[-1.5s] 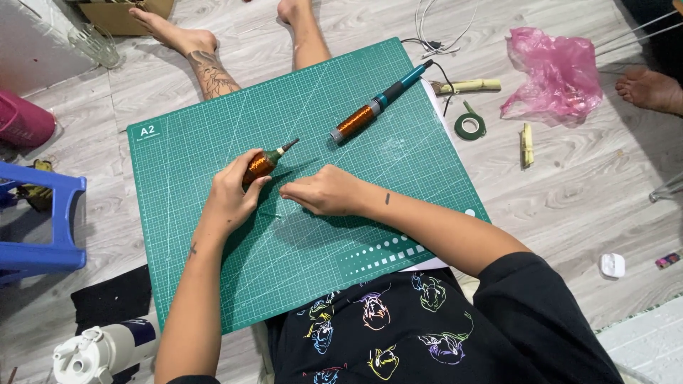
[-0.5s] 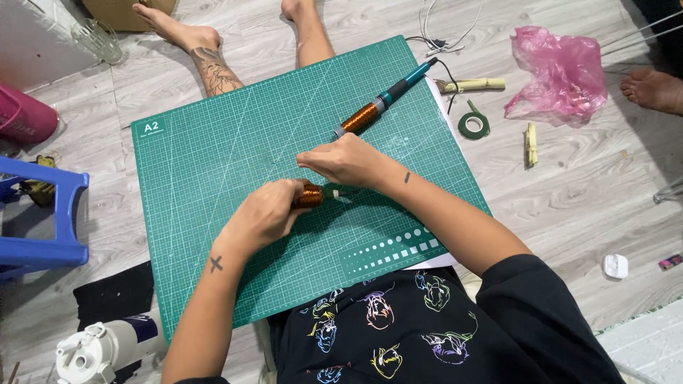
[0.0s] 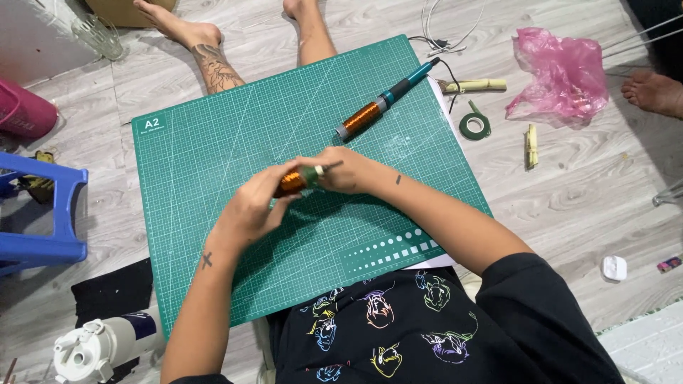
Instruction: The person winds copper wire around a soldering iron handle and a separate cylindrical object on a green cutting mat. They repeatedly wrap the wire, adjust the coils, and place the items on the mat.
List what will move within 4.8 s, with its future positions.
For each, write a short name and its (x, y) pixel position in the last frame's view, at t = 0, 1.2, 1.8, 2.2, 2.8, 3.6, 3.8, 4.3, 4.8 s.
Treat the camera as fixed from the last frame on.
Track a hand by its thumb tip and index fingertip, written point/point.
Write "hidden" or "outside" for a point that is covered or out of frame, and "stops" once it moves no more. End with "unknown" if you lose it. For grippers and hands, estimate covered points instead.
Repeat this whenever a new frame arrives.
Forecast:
copper-wound tool with green neck and dark tip: (293, 181) (278, 170) (300, 185) (297, 185) (284, 175) (266, 155) (267, 158) (299, 180) (299, 178)
left hand: (294, 195)/(295, 161) (276, 189)/(273, 154) (290, 200)/(297, 170) (288, 200)/(297, 170) (291, 188)/(293, 156) (281, 163)/(265, 140) (277, 169)/(266, 143) (295, 191)/(293, 167) (300, 186)/(299, 157)
right hand: (313, 175)/(291, 164) (303, 172)/(295, 173) (304, 159)/(296, 159) (306, 152)/(298, 158) (316, 166)/(291, 162) (305, 174)/(283, 170) (303, 171)/(293, 171) (304, 161)/(300, 165) (305, 156)/(301, 162)

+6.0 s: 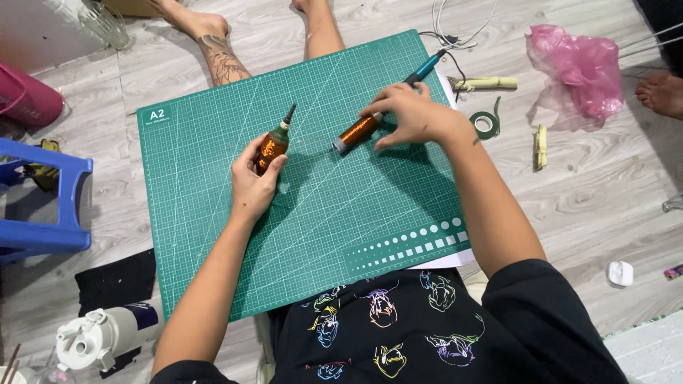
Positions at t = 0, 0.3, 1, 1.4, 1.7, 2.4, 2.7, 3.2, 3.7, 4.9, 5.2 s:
copper-wound tool with green neck and dark tip: (272, 149) (269, 148) (130, 138) (117, 139) (209, 144) (263, 151) (288, 158) (311, 182) (275, 161) (284, 148) (298, 160)
gray spool of copper wire: (357, 133) (356, 131) (373, 103) (371, 103) (372, 134) stops
teal soldering iron: (413, 79) (417, 78) (433, 76) (432, 79) (412, 81) stops
left hand: (287, 157)/(272, 133) (284, 154)/(268, 132) (145, 129)/(137, 123) (133, 127)/(120, 121) (230, 149)/(200, 121) (272, 164)/(263, 131) (284, 178)/(286, 142) (303, 196)/(305, 172) (281, 172)/(266, 151) (290, 160)/(274, 140) (294, 173)/(294, 149)
right hand: (374, 151)/(364, 116) (382, 124)/(371, 109) (404, 100)/(395, 85) (400, 101)/(393, 87) (327, 127)/(312, 91) (296, 172)/(294, 169) (301, 168)/(291, 170) (315, 150)/(310, 152) (309, 173)/(298, 176) (310, 164)/(306, 161) (311, 162)/(304, 152)

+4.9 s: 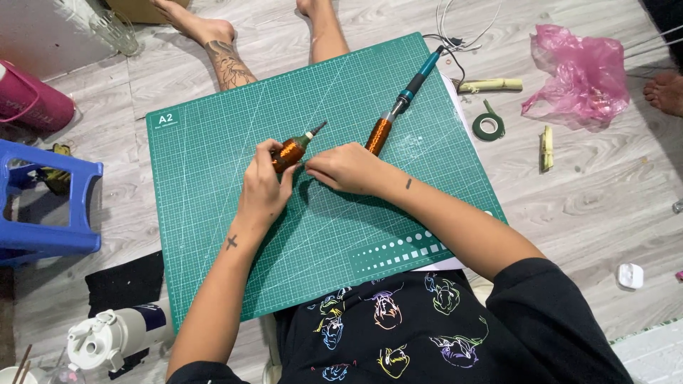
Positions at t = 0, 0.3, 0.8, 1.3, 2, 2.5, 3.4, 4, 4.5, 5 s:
copper-wound tool with green neck and dark tip: (288, 155) (301, 166) (309, 168) (305, 169) (302, 169) (302, 169) (303, 168) (304, 169) (308, 170) (313, 180)
left hand: (294, 166)/(278, 146) (297, 178)/(297, 155) (296, 178)/(302, 158) (292, 185)/(288, 162) (269, 183)/(273, 159) (279, 181)/(283, 167) (273, 165)/(278, 159) (302, 185)/(300, 160) (300, 184)/(302, 158) (308, 186)/(311, 164)
right hand: (313, 170)/(309, 167) (314, 168)/(308, 158) (319, 176)/(309, 154) (316, 175)/(310, 151) (314, 176)/(308, 151) (313, 176)/(309, 153) (313, 174)/(309, 150) (314, 176)/(311, 153) (314, 170)/(319, 160) (316, 159)/(323, 154)

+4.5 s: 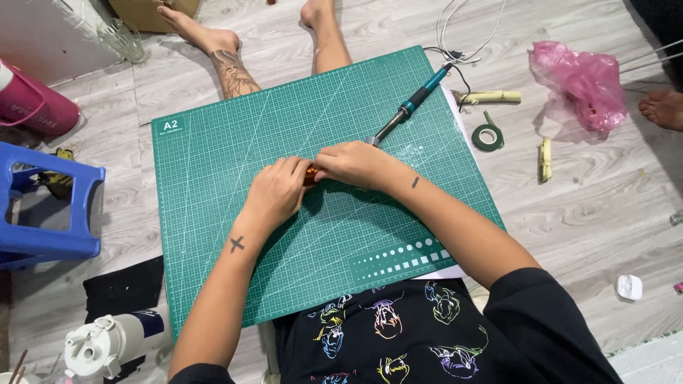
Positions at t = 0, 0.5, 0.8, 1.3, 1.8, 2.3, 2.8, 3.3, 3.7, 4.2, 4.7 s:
copper-wound tool with green neck and dark tip: (312, 174) (317, 184) (313, 181) (314, 177) (301, 167) (302, 169) (302, 168) (301, 169) (304, 168) (299, 167) (294, 159)
left hand: (304, 187)/(307, 162) (311, 189)/(315, 168) (311, 189)/(316, 165) (317, 191)/(321, 163) (316, 180)/(311, 152) (315, 182)/(311, 154) (317, 182)/(311, 155) (315, 182)/(311, 154) (320, 181)/(313, 151) (316, 179)/(309, 152) (310, 168)/(300, 144)
right hand: (318, 174)/(323, 165) (321, 163)/(327, 158) (321, 160)/(328, 158) (325, 158)/(332, 158) (331, 156)/(336, 158) (333, 158)/(337, 161) (331, 162)/(334, 160) (329, 160)/(334, 160) (330, 156)/(333, 161) (328, 160)/(334, 165) (337, 158)/(337, 161)

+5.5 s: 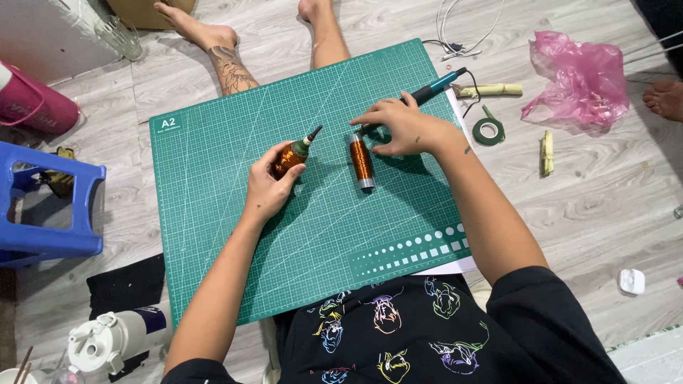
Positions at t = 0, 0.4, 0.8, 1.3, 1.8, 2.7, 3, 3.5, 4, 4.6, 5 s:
copper-wound tool with green neck and dark tip: (290, 158) (291, 158) (281, 153) (280, 154) (279, 152) (263, 148) (265, 148) (259, 148) (201, 141) (125, 152) (119, 149)
gray spool of copper wire: (361, 161) (361, 161) (349, 173) (340, 178) (334, 179) (335, 142) (339, 141) (349, 138) (351, 135) (354, 127) (355, 126)
teal soldering iron: (422, 95) (415, 91) (409, 96) (394, 103) (375, 118) (405, 116) (403, 116) (408, 110) (410, 109) (414, 106) (415, 105)
left hand: (307, 166)/(297, 142) (308, 166)/(298, 142) (300, 158)/(285, 136) (299, 158)/(285, 136) (298, 157)/(282, 135) (279, 152)/(264, 133) (281, 152)/(266, 133) (275, 149)/(258, 129) (213, 138)/(196, 126) (137, 144)/(129, 140) (138, 132)/(109, 127)
right hand: (375, 152)/(357, 124) (383, 132)/(370, 126) (384, 139)/(374, 139) (366, 147)/(359, 144) (353, 170)/(340, 153) (362, 143)/(359, 124) (365, 143)/(358, 128) (372, 139)/(365, 123) (376, 137)/(371, 121) (383, 127)/(378, 119) (383, 126)/(378, 118)

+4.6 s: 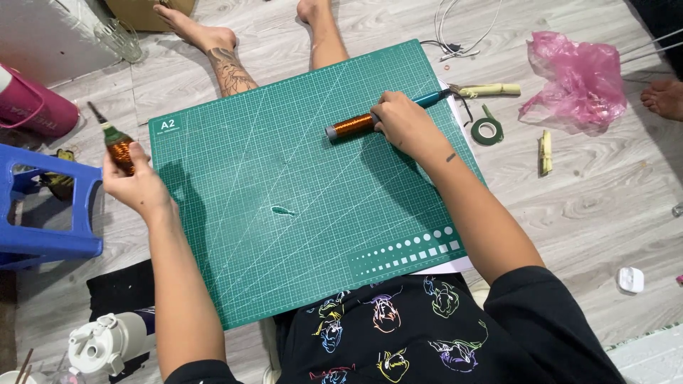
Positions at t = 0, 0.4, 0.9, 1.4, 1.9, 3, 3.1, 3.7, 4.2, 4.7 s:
copper-wound tool with green neck and dark tip: (123, 154) (116, 150) (225, 156) (223, 153) (250, 160) (266, 171) (276, 177) (245, 160) (270, 166) (280, 175)
teal soldering iron: (411, 106) (412, 105) (397, 108) stops
left hand: (134, 145)/(126, 141) (135, 133)/(106, 128) (252, 157)/(222, 133) (247, 159)/(224, 130) (259, 175)/(251, 144) (267, 186)/(260, 159) (277, 190)/(272, 163) (265, 169)/(250, 139) (270, 183)/(269, 153) (278, 186)/(281, 157)
right hand: (380, 127)/(376, 119) (380, 126)/(376, 118) (302, 155)/(286, 115) (266, 168)/(260, 166) (280, 177)/(273, 179) (280, 155)/(277, 161) (281, 148)/(277, 160) (287, 167)/(278, 163) (286, 155)/(279, 154) (287, 147)/(283, 144)

